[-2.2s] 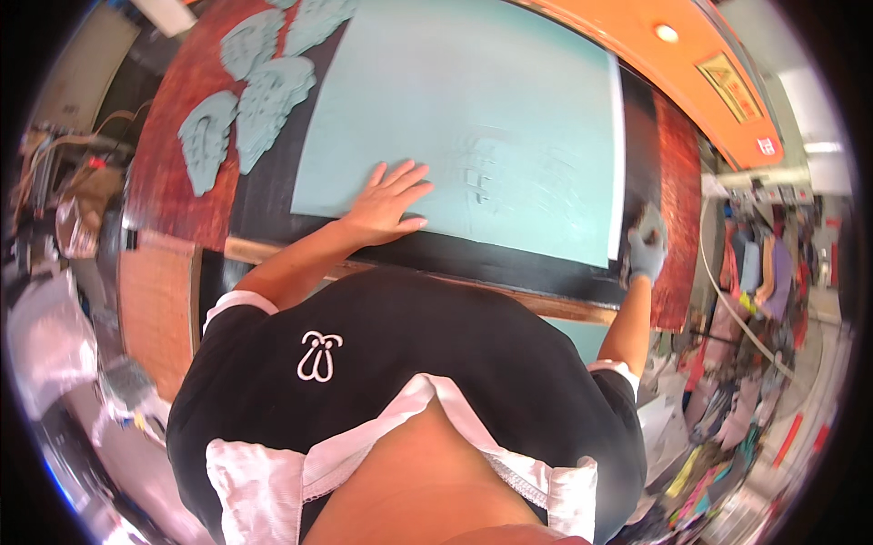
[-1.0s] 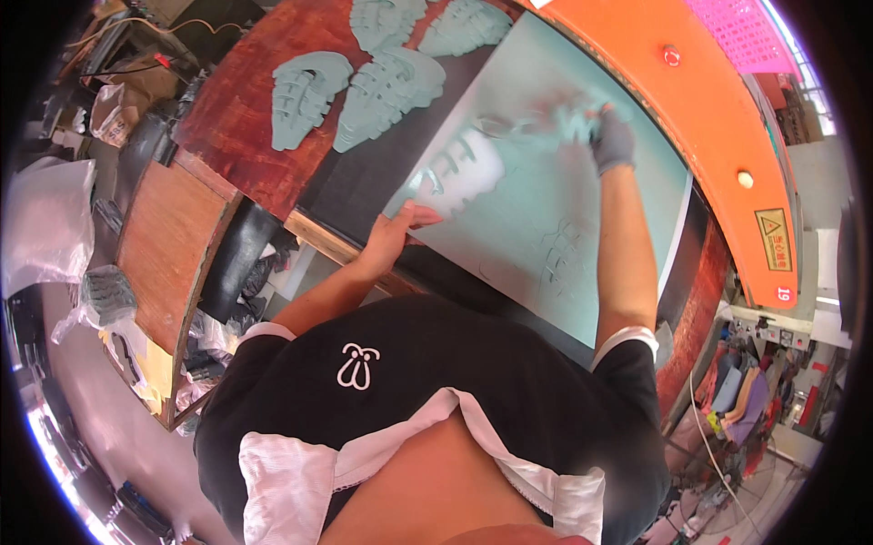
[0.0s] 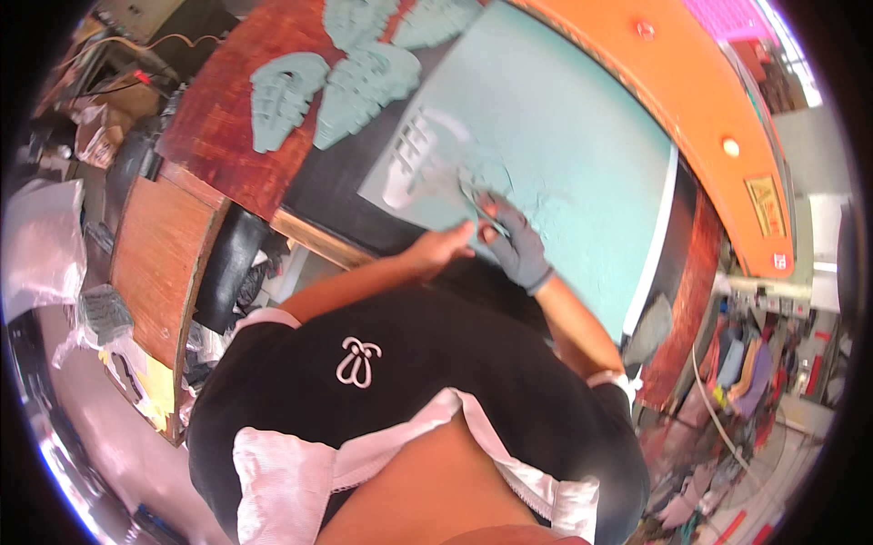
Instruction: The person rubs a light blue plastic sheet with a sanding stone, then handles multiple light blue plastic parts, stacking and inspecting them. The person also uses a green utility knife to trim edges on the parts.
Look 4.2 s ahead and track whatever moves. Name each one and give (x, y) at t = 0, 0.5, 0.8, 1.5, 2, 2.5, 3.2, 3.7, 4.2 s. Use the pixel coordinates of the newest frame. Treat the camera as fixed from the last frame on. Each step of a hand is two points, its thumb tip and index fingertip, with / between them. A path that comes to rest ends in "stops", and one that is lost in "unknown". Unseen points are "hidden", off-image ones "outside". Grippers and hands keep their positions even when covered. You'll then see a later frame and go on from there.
large light blue plastic sheet: (539, 157) (527, 166) (526, 186) (531, 197) (535, 188) (532, 194) (540, 201) (553, 197) (553, 197)
bunch of light blue cut-out parts: (480, 207) (584, 131) (620, 87) (600, 201) (539, 256) (563, 218) (613, 154) (600, 198) (606, 189)
left hand: (469, 222)/(484, 221) (463, 234)/(476, 243) (458, 232)/(474, 241) (491, 264)/(496, 267) (512, 257)/(521, 257) (512, 266)/(520, 275) (510, 299)/(508, 307) (585, 232)/(574, 214) (578, 256)/(565, 252)
right hand: (489, 234)/(488, 208) (628, 101)/(620, 108) (656, 90)/(655, 90) (606, 201)/(606, 201) (527, 284)/(542, 250) (590, 222)/(587, 217) (647, 144)/(639, 147) (626, 196)/(616, 190) (641, 181)/(634, 181)

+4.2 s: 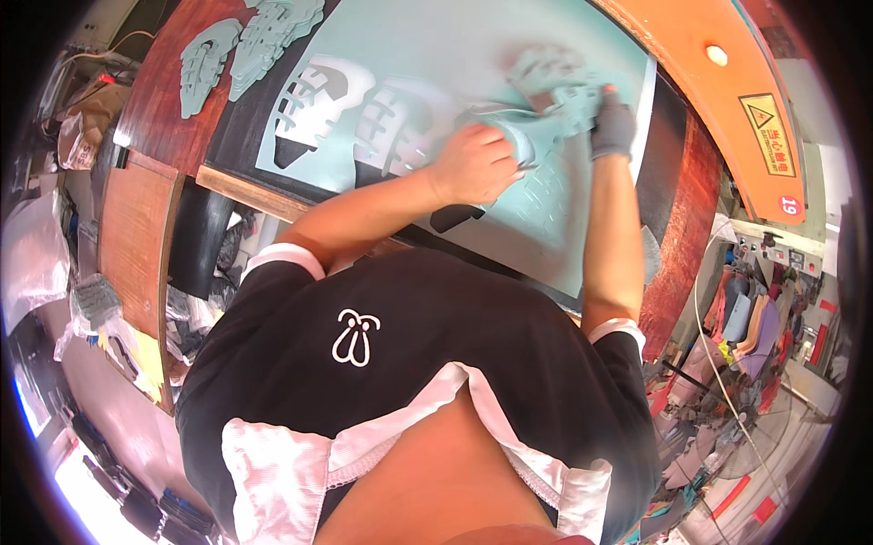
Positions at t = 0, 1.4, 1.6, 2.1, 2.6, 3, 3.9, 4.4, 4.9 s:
large light blue plastic sheet: (457, 102) (486, 107) (483, 109) (477, 93) stops
bunch of light blue cut-out parts: (552, 93) (536, 224) (565, 189) (600, 143) (631, 108) (629, 116) (607, 78) (617, 18) (578, 141)
left hand: (517, 171)/(498, 167) (521, 235)/(537, 235) (518, 242)/(523, 243) (541, 174)/(546, 134) (530, 173)/(536, 137) (547, 182)/(567, 155) (540, 218)/(554, 213) (547, 225)/(563, 211) (576, 140)/(563, 84)
right hand: (604, 86)/(597, 88) (538, 249)/(548, 228) (593, 197)/(587, 201) (641, 126)/(628, 127) (684, 103)/(673, 100) (671, 116)/(660, 108) (647, 65)/(640, 69) (679, 10)/(669, 11) (622, 125)/(605, 100)

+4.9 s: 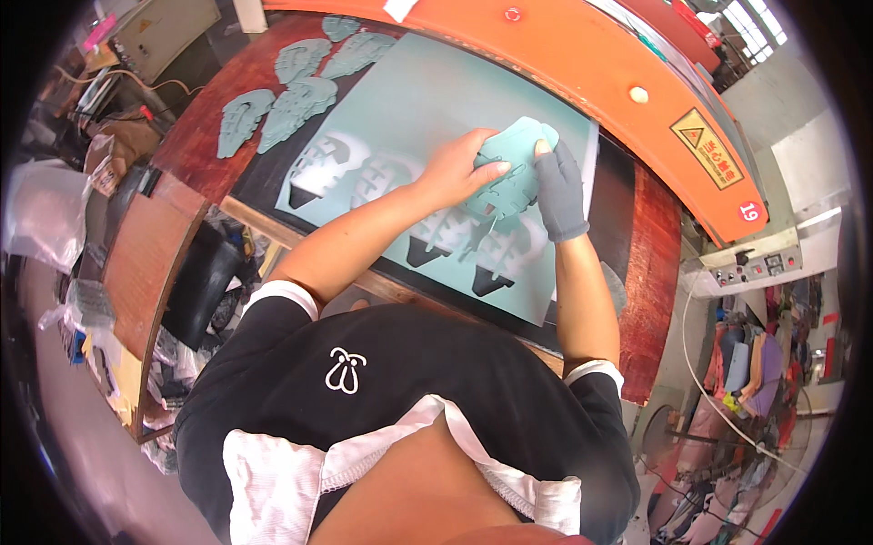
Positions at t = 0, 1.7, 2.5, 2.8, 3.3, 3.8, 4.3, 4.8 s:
bunch of light blue cut-out parts: (507, 170) (241, 157) (217, 139) (206, 137) (207, 141) (202, 137) (202, 134) (176, 129)
left hand: (506, 169)/(494, 133) (248, 135)/(249, 139) (197, 160)/(200, 138) (198, 158)/(194, 129) (211, 158)/(211, 135) (201, 158)/(197, 132) (198, 141)/(196, 121) (151, 131)/(185, 116)
right hand: (532, 147)/(524, 137) (243, 164)/(236, 150) (221, 135)/(237, 104) (206, 142)/(218, 127) (200, 152)/(195, 117) (203, 143)/(201, 124) (204, 135)/(209, 119) (182, 122)/(190, 116)

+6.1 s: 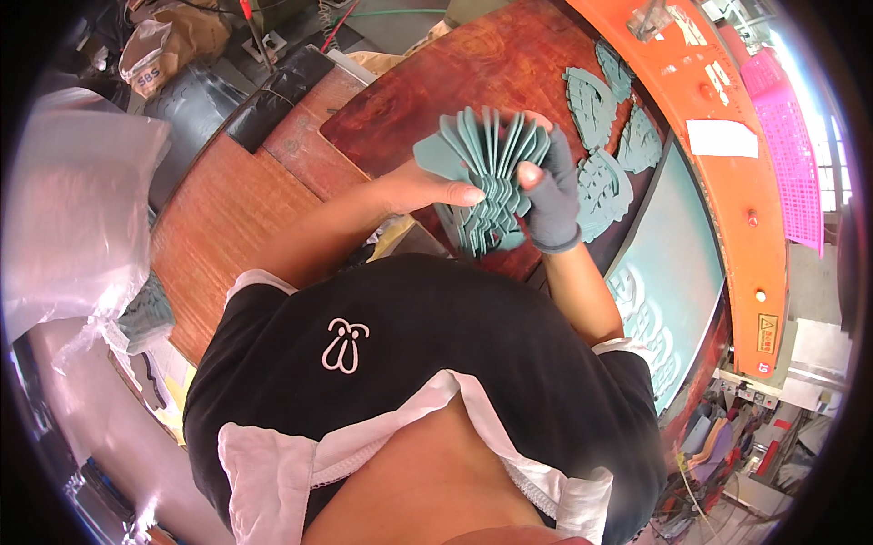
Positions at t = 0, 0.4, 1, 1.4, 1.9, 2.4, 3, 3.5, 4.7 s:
bunch of light blue cut-out parts: (488, 174) (480, 189) (473, 139) (471, 163) (488, 175) (492, 171) (497, 169) (454, 134) (421, 137)
thick pile of light blue cut-out parts: (600, 193) (600, 193) (600, 193) (600, 193) (600, 193) (600, 193) (600, 193) (600, 193) (566, 160)
left hand: (479, 204)/(502, 157) (476, 234)/(508, 191) (511, 204)/(518, 166) (508, 199)/(522, 181) (531, 207)/(538, 194) (540, 212)/(529, 202) (526, 152)/(528, 158) (456, 102)/(468, 114) (397, 95)/(435, 97)
right hand: (514, 168)/(516, 118) (502, 172)/(511, 113) (470, 186)/(494, 95) (484, 147)/(515, 97) (537, 139)/(534, 130) (542, 187)/(548, 159) (581, 138)/(586, 112) (535, 198)/(555, 167) (568, 187)/(572, 160)

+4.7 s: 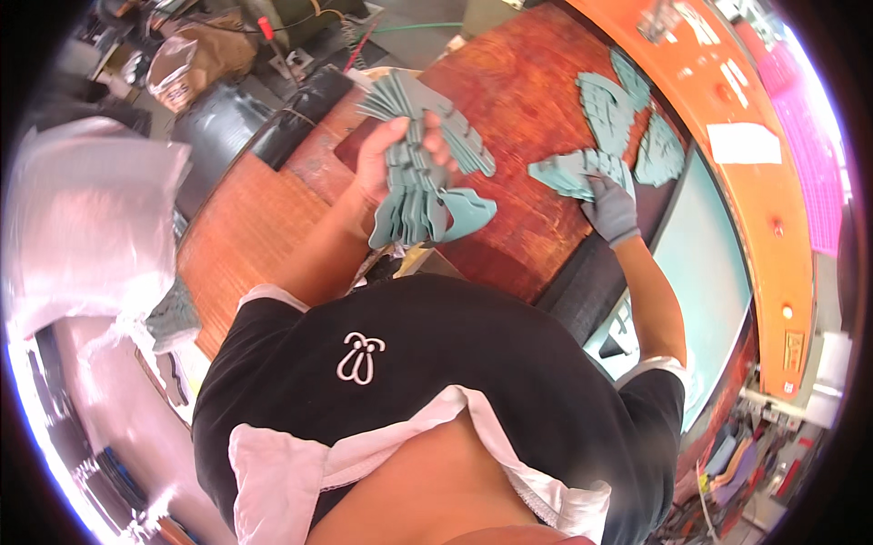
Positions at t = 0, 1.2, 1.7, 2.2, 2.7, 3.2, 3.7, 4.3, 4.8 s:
bunch of light blue cut-out parts: (420, 161) (456, 182) (458, 196) (468, 204) (478, 189) (479, 196) (459, 199) (467, 212) (471, 196)
thick pile of light blue cut-out parts: (584, 174) (476, 190) hidden hidden hidden hidden hidden hidden hidden
left hand: (394, 121)/(432, 120) (458, 174)/(472, 165) (453, 193)/(479, 187) (437, 196)/(495, 195) (457, 188)/(511, 174) (470, 235)/(510, 185) (495, 267)/(514, 214) (426, 192)/(495, 186) (414, 158)/(514, 170)
right hand: (586, 203)/(589, 175) (475, 214)/(495, 179) (487, 215)/(488, 190) (496, 221)/(503, 183) (495, 220)/(518, 179) (537, 176)/(564, 117) (495, 176)/(496, 151) (545, 206)/(534, 149) (579, 184)/(572, 116)

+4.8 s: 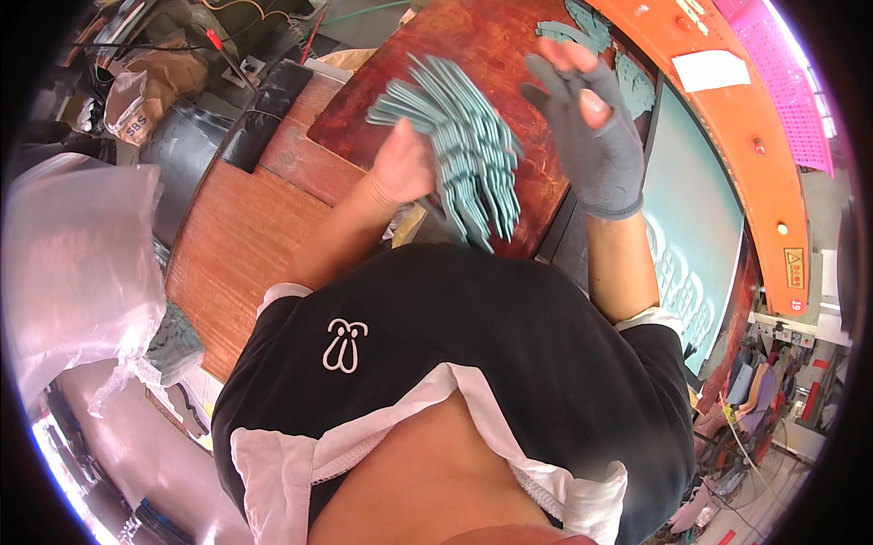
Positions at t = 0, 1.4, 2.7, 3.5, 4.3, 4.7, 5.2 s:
bunch of light blue cut-out parts: (457, 143) (443, 163) (429, 124) (432, 131) (402, 108) (405, 104) (405, 96)
left hand: (394, 111)/(495, 114) (439, 181)/(477, 135) (417, 159)/(465, 92) (439, 170)/(473, 105) (293, 95)/(420, 48) (306, 77)/(406, 41) (310, 76)/(411, 41)
right hand: (567, 105)/(545, 49) (467, 136)/(466, 74) (476, 170)/(464, 140) (496, 146)/(486, 111) (467, 162)/(470, 155) (474, 158)/(484, 141) (446, 159)/(460, 128)

